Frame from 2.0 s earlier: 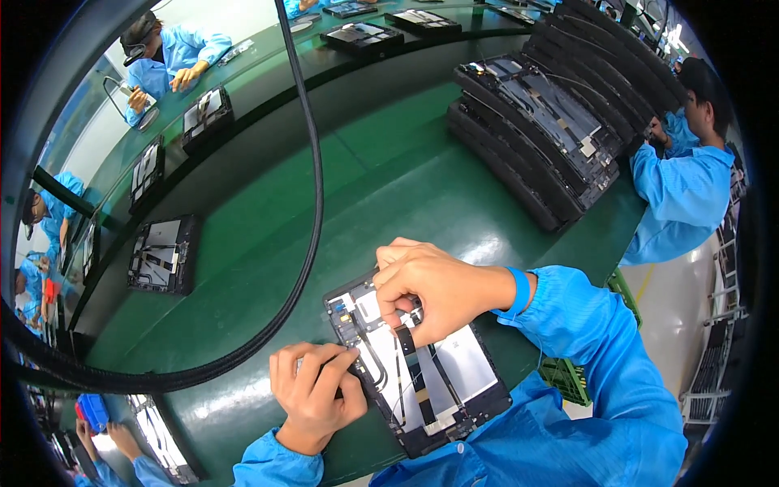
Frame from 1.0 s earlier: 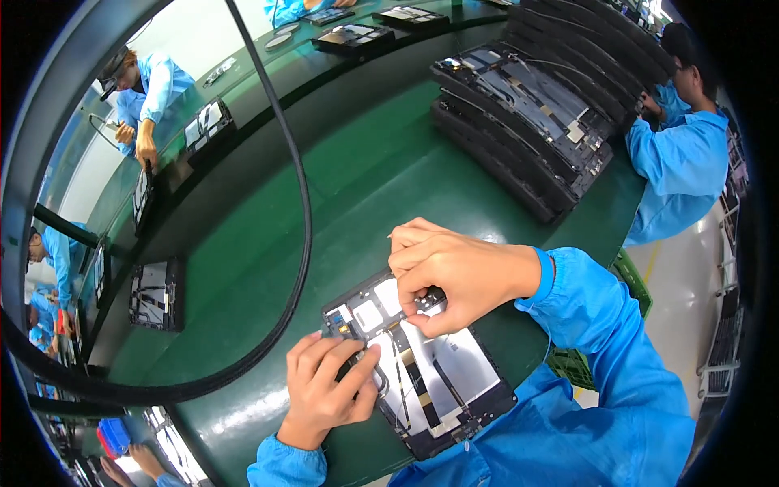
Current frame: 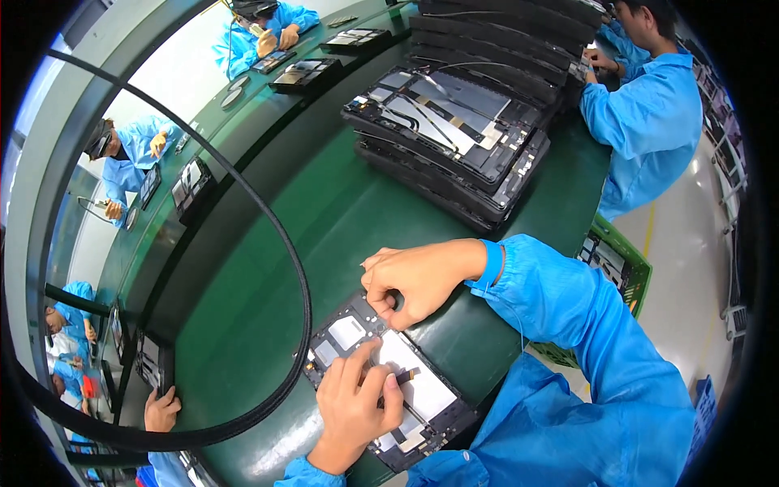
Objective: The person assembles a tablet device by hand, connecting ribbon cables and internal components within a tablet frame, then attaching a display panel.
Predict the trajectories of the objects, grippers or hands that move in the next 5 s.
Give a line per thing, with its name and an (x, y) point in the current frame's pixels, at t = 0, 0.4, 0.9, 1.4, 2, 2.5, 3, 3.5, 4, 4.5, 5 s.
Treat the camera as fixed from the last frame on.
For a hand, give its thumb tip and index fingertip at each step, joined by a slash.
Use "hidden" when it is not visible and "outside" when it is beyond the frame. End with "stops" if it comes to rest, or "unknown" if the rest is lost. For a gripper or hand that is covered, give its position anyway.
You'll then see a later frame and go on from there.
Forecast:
left hand: (390, 375)/(384, 373) (399, 378)/(382, 379) (399, 383)/(379, 384) (402, 384)/(379, 381) (404, 382)/(383, 376) (353, 406)/(346, 380) (392, 468)/(373, 440) (395, 464)/(371, 443) (394, 467)/(370, 442) (382, 453)/(355, 429) (372, 444)/(356, 426)
right hand: (396, 326)/(402, 317) (391, 330)/(396, 318) (359, 335)/(361, 324) (356, 335)/(344, 323) (395, 337)/(350, 340) (388, 327)/(344, 317) (393, 415)/(382, 410) (365, 415)/(361, 406) stops

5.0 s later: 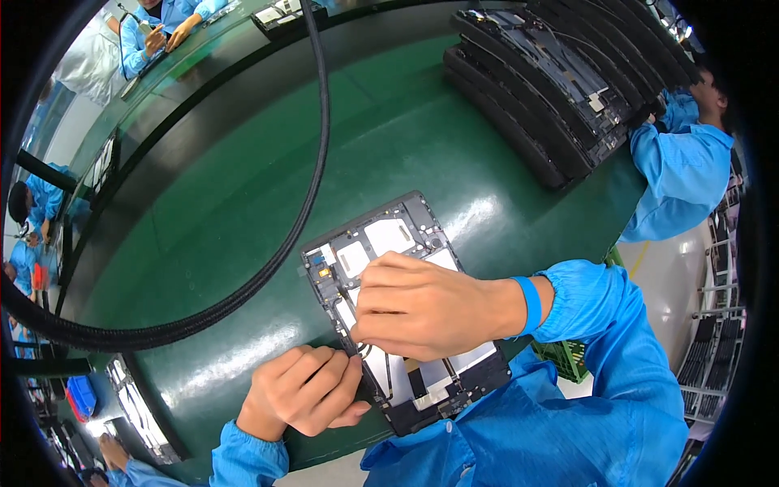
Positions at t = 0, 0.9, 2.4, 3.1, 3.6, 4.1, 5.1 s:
open tablet frame with ribbon cables: (407, 314) (409, 304) (405, 299) (413, 316) (415, 313) (419, 320) (231, 153)
open tablet frame with ribbon cables: (545, 73) (545, 73) (545, 73) (545, 73) (545, 73) (545, 73) (535, 58)
left hand: (367, 390)/(353, 363) (368, 390)/(344, 355) (341, 342)/(325, 316) (330, 338)/(327, 307) (326, 336)/(326, 307) (326, 330)/(325, 308) (270, 188)/(257, 158)
right hand: (370, 345)/(370, 332) (344, 312)/(338, 308) (338, 306)/(325, 297) (347, 291)/(340, 286) (349, 282)/(343, 278) (346, 268)/(325, 253) (559, 129)/(574, 64)

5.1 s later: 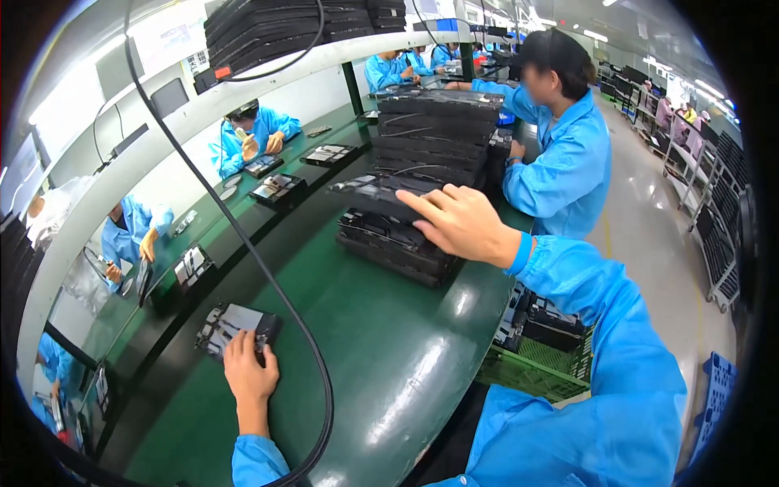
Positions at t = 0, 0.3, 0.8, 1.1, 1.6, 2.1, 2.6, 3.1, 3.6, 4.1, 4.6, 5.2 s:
open tablet frame with ribbon cables: (237, 331) (221, 334) (192, 359) stops
open tablet frame with ribbon cables: (389, 197) (381, 200) (366, 403) (373, 426) (374, 430) (375, 429) (375, 429) (376, 428) (374, 427) (372, 413) stops
left hand: (269, 351)/(255, 333) (250, 370)/(241, 349) (292, 410)/(260, 384) (297, 413)/(281, 384) (323, 442)/(292, 391) (327, 445)/(298, 391) (324, 446)/(292, 389) (324, 446)/(291, 389) (324, 444)/(290, 388) (320, 428)/(283, 371) unknown
right hand: (424, 234)/(404, 190) (420, 222)/(392, 200) (405, 467)/(371, 463) (325, 411)/(315, 403) (326, 403)/(320, 393) (327, 411)/(325, 403) (334, 410)/(334, 399) (328, 406)/(344, 395) (337, 420)/(317, 406) outside unknown

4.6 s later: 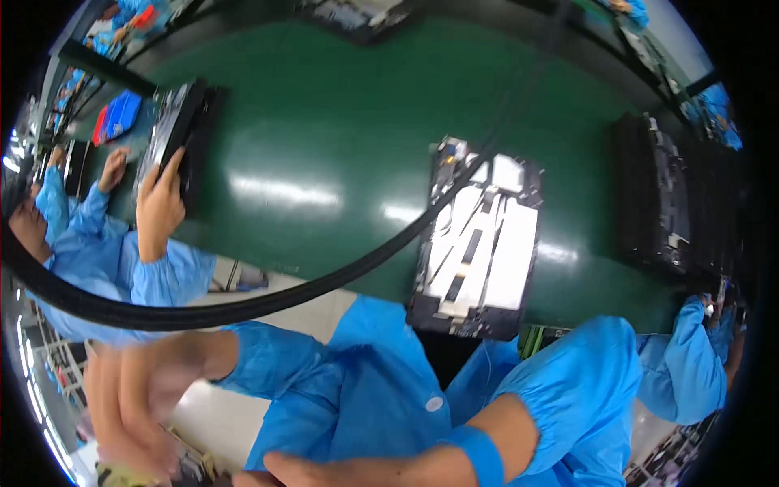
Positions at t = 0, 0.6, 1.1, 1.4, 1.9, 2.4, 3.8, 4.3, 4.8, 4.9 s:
left hand: (126, 436)/(136, 446) outside outside outside outside outside outside outside/(177, 456) (86, 177)/(94, 172) (110, 123)/(117, 120)

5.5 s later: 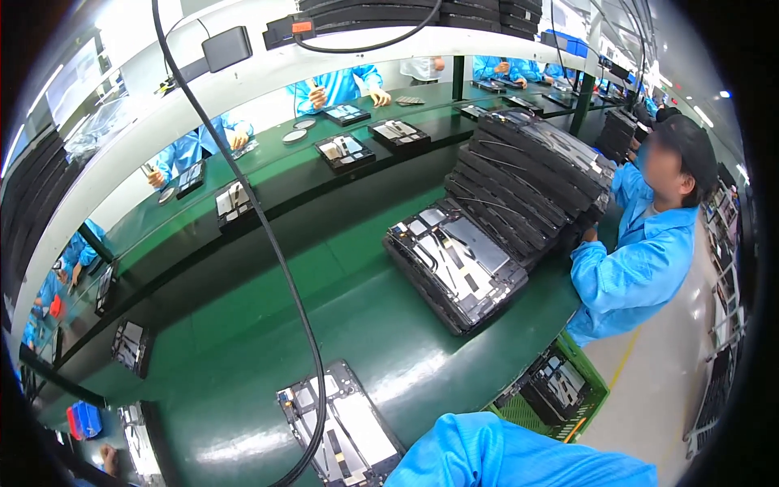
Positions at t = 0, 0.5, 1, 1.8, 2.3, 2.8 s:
left hand: (89, 393)/(89, 385) (116, 376)/(120, 358) (113, 357)/(129, 362) (193, 443)/(195, 450) (280, 362)/(283, 356) (281, 387)/(288, 376)

